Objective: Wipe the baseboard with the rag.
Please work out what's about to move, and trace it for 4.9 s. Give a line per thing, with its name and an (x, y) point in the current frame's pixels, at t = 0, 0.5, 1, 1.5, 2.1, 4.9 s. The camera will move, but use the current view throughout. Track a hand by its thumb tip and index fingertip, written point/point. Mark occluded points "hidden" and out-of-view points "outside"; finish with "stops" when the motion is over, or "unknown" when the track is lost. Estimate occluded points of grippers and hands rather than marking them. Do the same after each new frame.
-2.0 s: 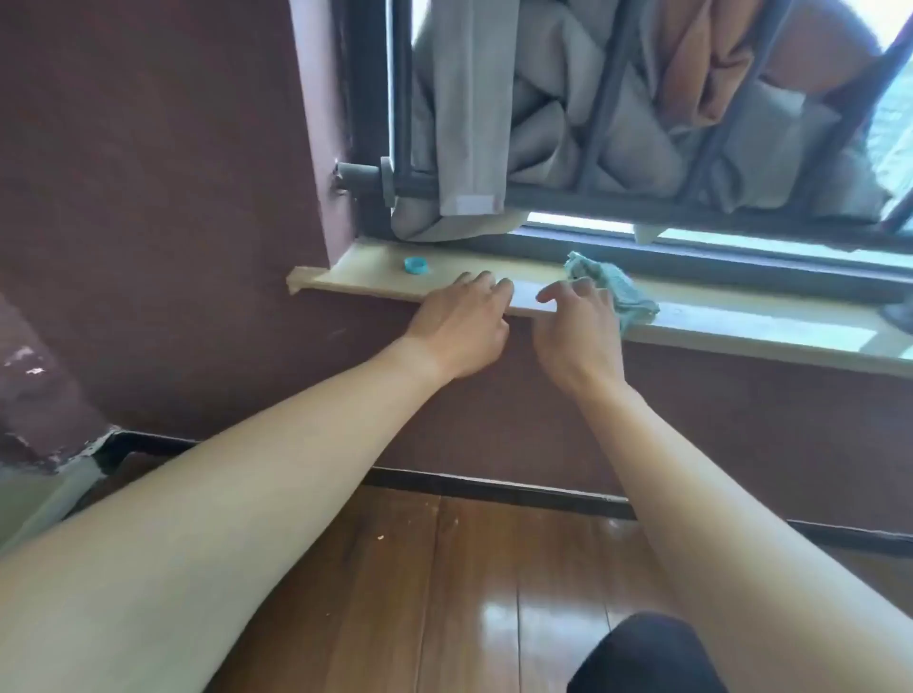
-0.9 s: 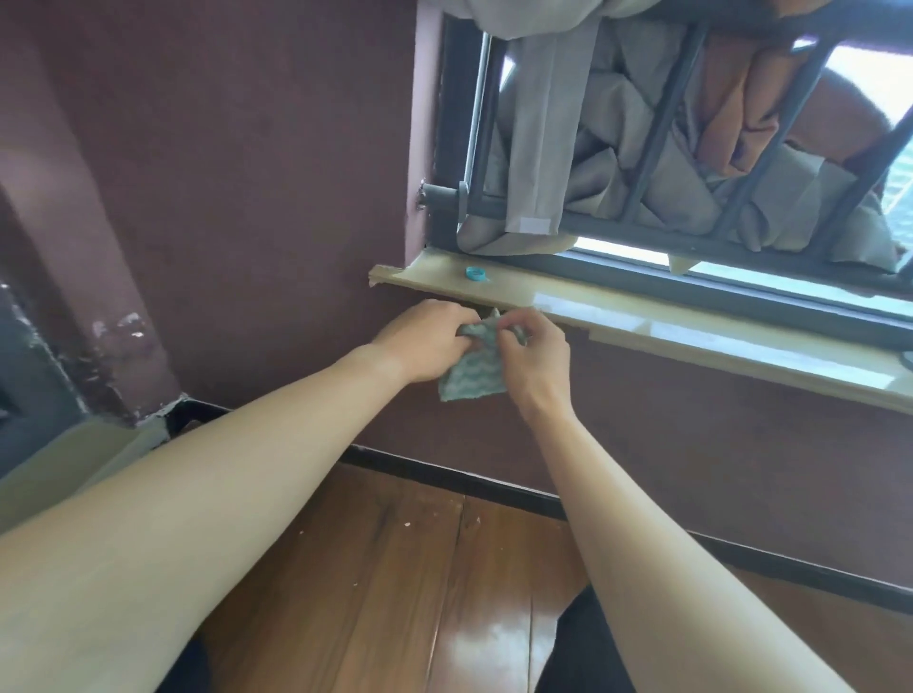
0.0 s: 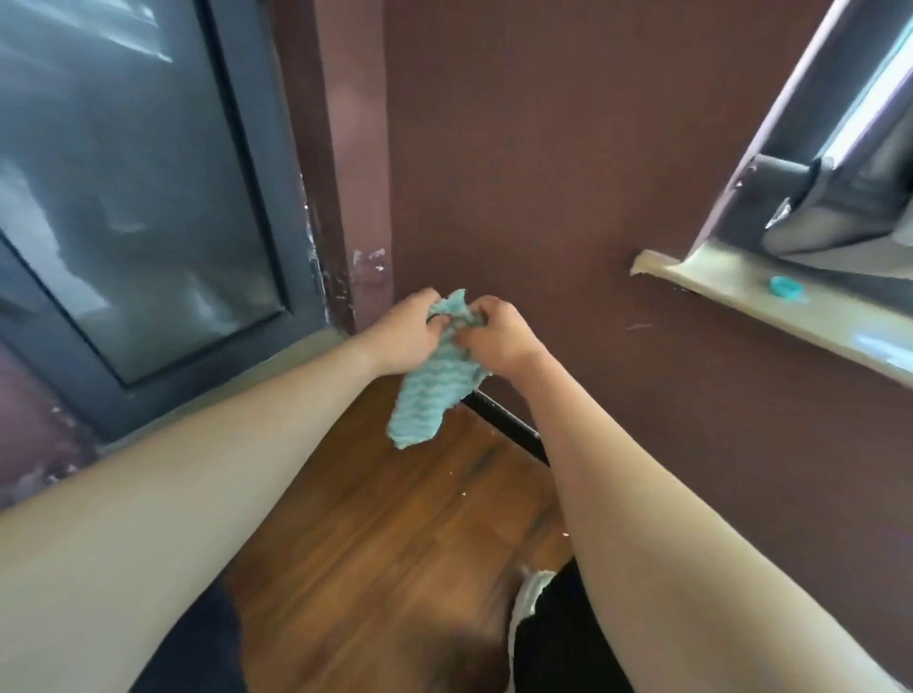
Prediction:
green patterned rag: (437, 374) (397, 329) (405, 323) (409, 301) (399, 342) (396, 354)
left hand: (450, 315)/(444, 312) (416, 292)/(407, 299) (395, 306)/(406, 308) (393, 300)/(398, 301) (392, 338)/(393, 343) (422, 355)/(419, 360)
right hand: (462, 337)/(463, 328) (421, 281)/(423, 295) (423, 299)/(431, 313) (433, 313)/(420, 305) (413, 330)/(413, 336) (447, 372)/(447, 379)

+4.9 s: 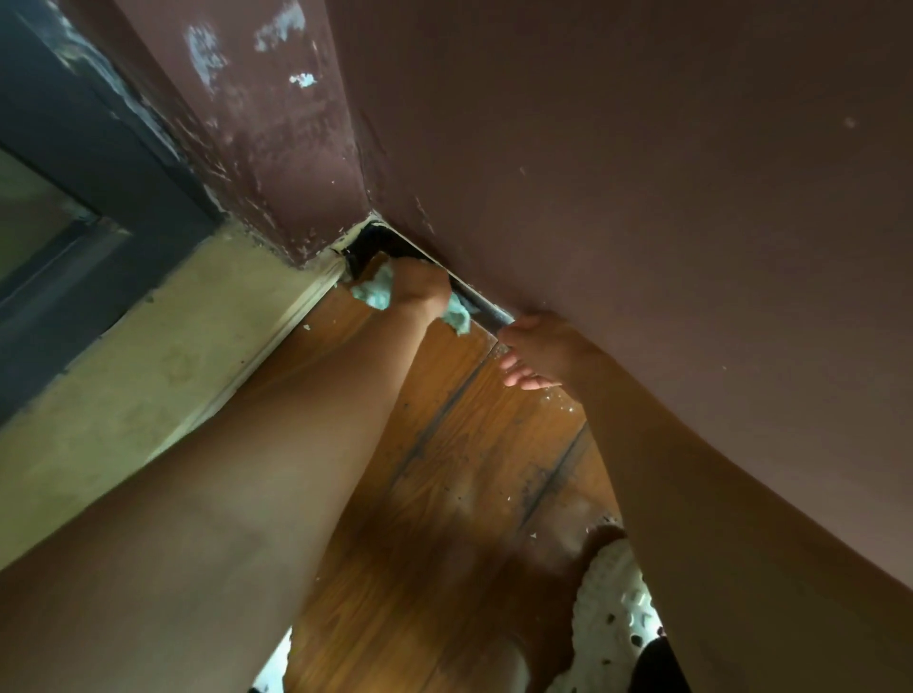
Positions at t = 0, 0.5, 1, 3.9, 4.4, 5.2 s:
green patterned rag: (388, 287) (407, 295) (425, 303) (510, 317) (543, 354) (462, 282)
right hand: (500, 332)/(499, 340) (499, 347)/(495, 356) (498, 355)/(496, 364) (576, 397)/(569, 409) (634, 464)/(625, 462) (557, 384)/(548, 387)

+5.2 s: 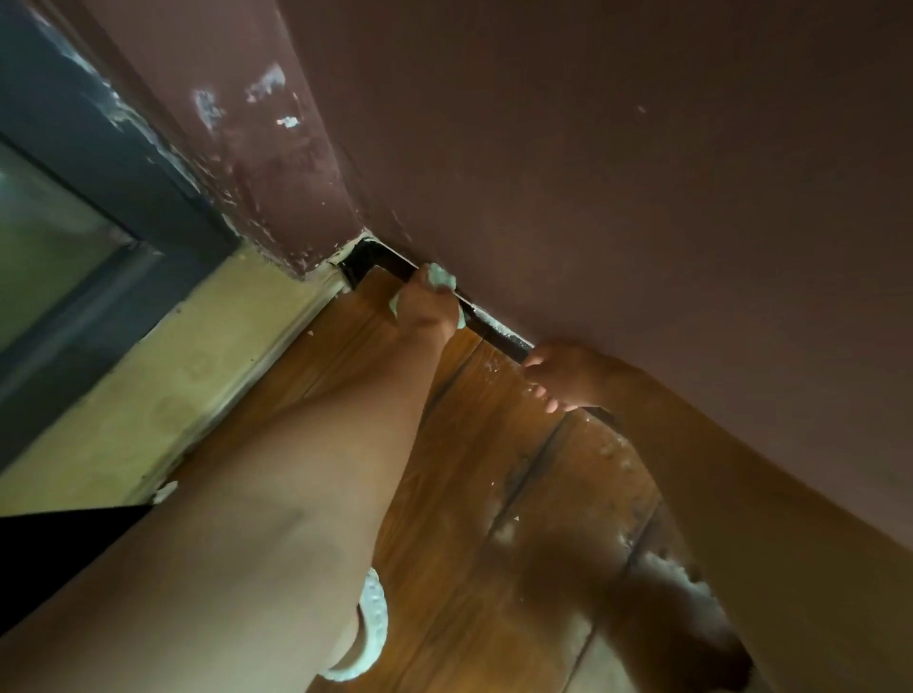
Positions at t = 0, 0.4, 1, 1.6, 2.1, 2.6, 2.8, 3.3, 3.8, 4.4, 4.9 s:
green patterned rag: (439, 283) (490, 334) (500, 341) (503, 340) (522, 360) (502, 333) (503, 342) (514, 351) (522, 356) (533, 376) (504, 349)
left hand: (447, 289)/(439, 274) (493, 335)/(494, 323) (507, 335)/(497, 335) (504, 341)/(503, 335) (522, 347)/(512, 341) (505, 334)/(499, 335) (501, 334)/(498, 331) (515, 347)/(516, 339) (525, 355)/(525, 348) (538, 385)/(529, 380) (493, 340)/(482, 338)
right hand: (525, 369)/(519, 373) (525, 379)/(520, 382) (542, 402)/(538, 406) (560, 402)/(555, 404) (558, 405)/(555, 409) (564, 405)/(557, 411) (563, 407)/(555, 412) (569, 406)/(560, 409) (576, 405)/(569, 410) (560, 417)/(552, 422) (577, 419)/(568, 426)

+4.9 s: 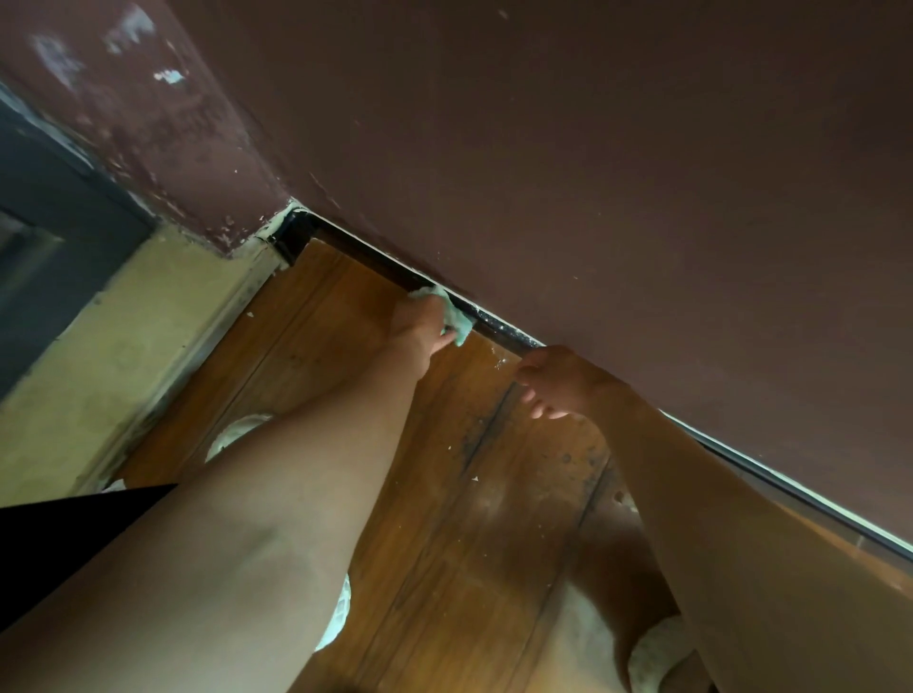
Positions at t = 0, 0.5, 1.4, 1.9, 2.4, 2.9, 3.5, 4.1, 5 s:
green patterned rag: (451, 313) (423, 307) (457, 325) (453, 320) (492, 350) (470, 318) (481, 329) (501, 341) (501, 341)
left hand: (437, 304)/(429, 304) (432, 311)/(414, 300) (466, 353)/(469, 331) (464, 354)/(467, 334) (491, 350)/(487, 342) (469, 304)/(461, 306) (481, 312)/(471, 308) (502, 327)/(490, 320) (489, 332)/(486, 324)
right hand: (523, 374)/(516, 382) (526, 381)/(525, 390) (535, 385)/(531, 392) (545, 388)/(543, 397) (551, 388)/(544, 397) (547, 398)/(544, 402) (540, 393)/(538, 400) (552, 401)/(547, 405) (572, 444)/(567, 447)

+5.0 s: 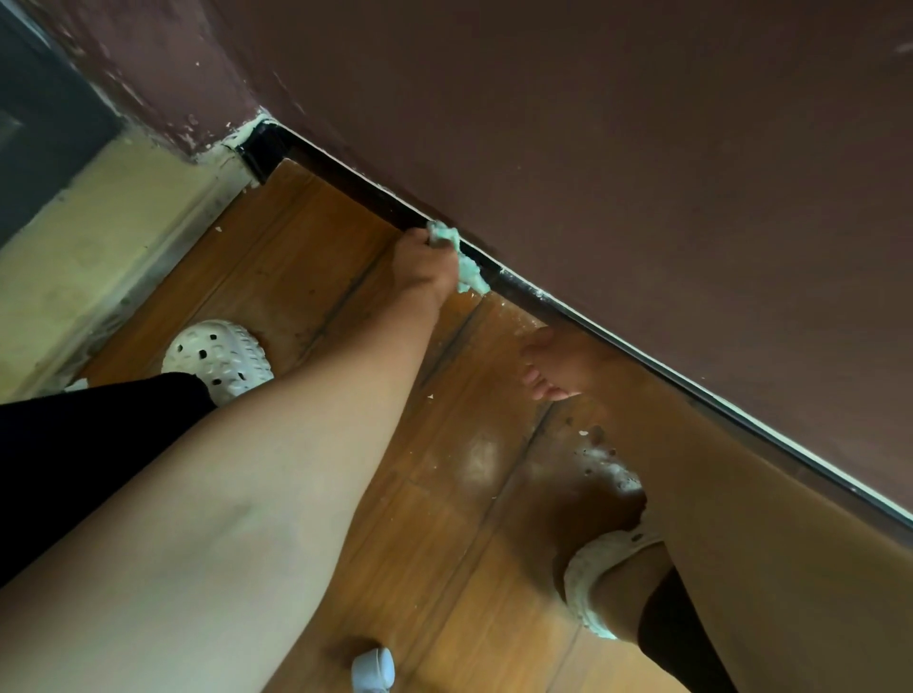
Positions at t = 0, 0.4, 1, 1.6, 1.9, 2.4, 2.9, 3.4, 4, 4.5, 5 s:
green patterned rag: (461, 260) (501, 287) (485, 275) (476, 264) (515, 298) (509, 290) (494, 281) (459, 277) (497, 301) (493, 309) (548, 383)
left hand: (449, 249)/(447, 243) (498, 273)/(488, 265) (479, 258)/(473, 254) (465, 248)/(457, 248) (512, 282)/(506, 285) (511, 274)/(502, 278) (498, 279)/(480, 275) (472, 314)/(472, 290) (502, 350)/(514, 314) (504, 362)/(506, 332) (535, 354)/(552, 354)
right hand: (521, 359)/(516, 363) (523, 346)/(519, 350) (520, 343)/(516, 346) (536, 331)/(526, 337) (532, 355)/(527, 364) (538, 356)/(533, 362) (544, 362)/(543, 364) (556, 362)/(552, 366) (561, 373)/(554, 379) (557, 391)/(554, 398) (591, 406)/(583, 377)

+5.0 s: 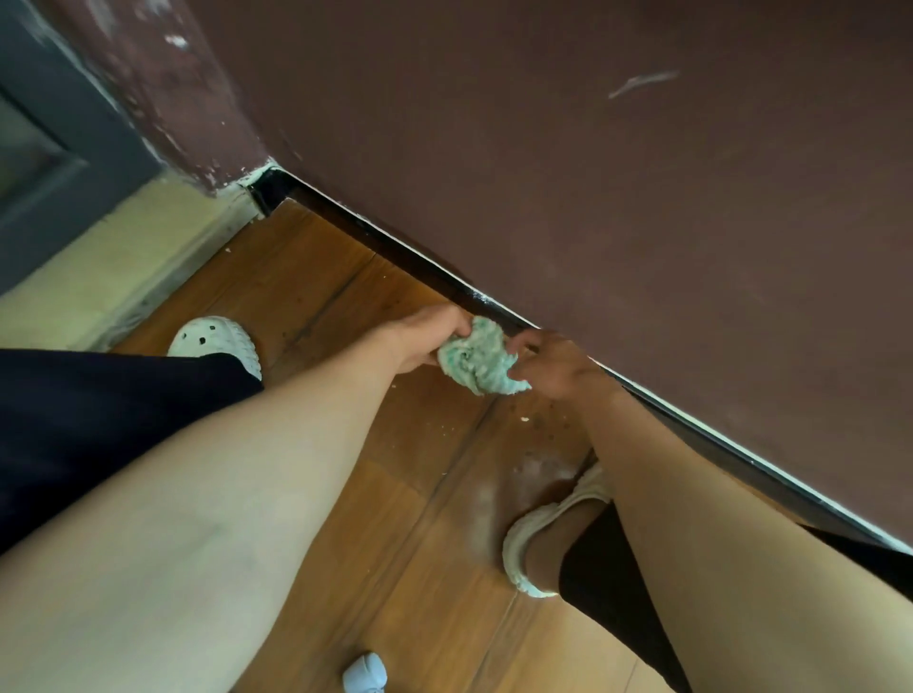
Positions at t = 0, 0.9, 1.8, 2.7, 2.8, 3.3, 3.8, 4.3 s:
green patterned rag: (479, 359) (502, 354) (528, 383) (501, 359) (490, 349) (466, 300) (499, 321) (515, 333)
left hand: (466, 333)/(484, 338) (439, 240)/(438, 275) (507, 355)/(522, 332) (481, 337)/(494, 329) (468, 327)/(485, 322) (455, 286)/(444, 294) (488, 306)/(480, 308) (497, 316)/(496, 317)
right hand: (510, 374)/(507, 354) (520, 331)/(522, 329) (537, 335)/(542, 333) (507, 358)/(523, 362) (508, 354)/(527, 362) (523, 344)/(528, 353) (532, 362)/(535, 368) (542, 372)/(542, 376)

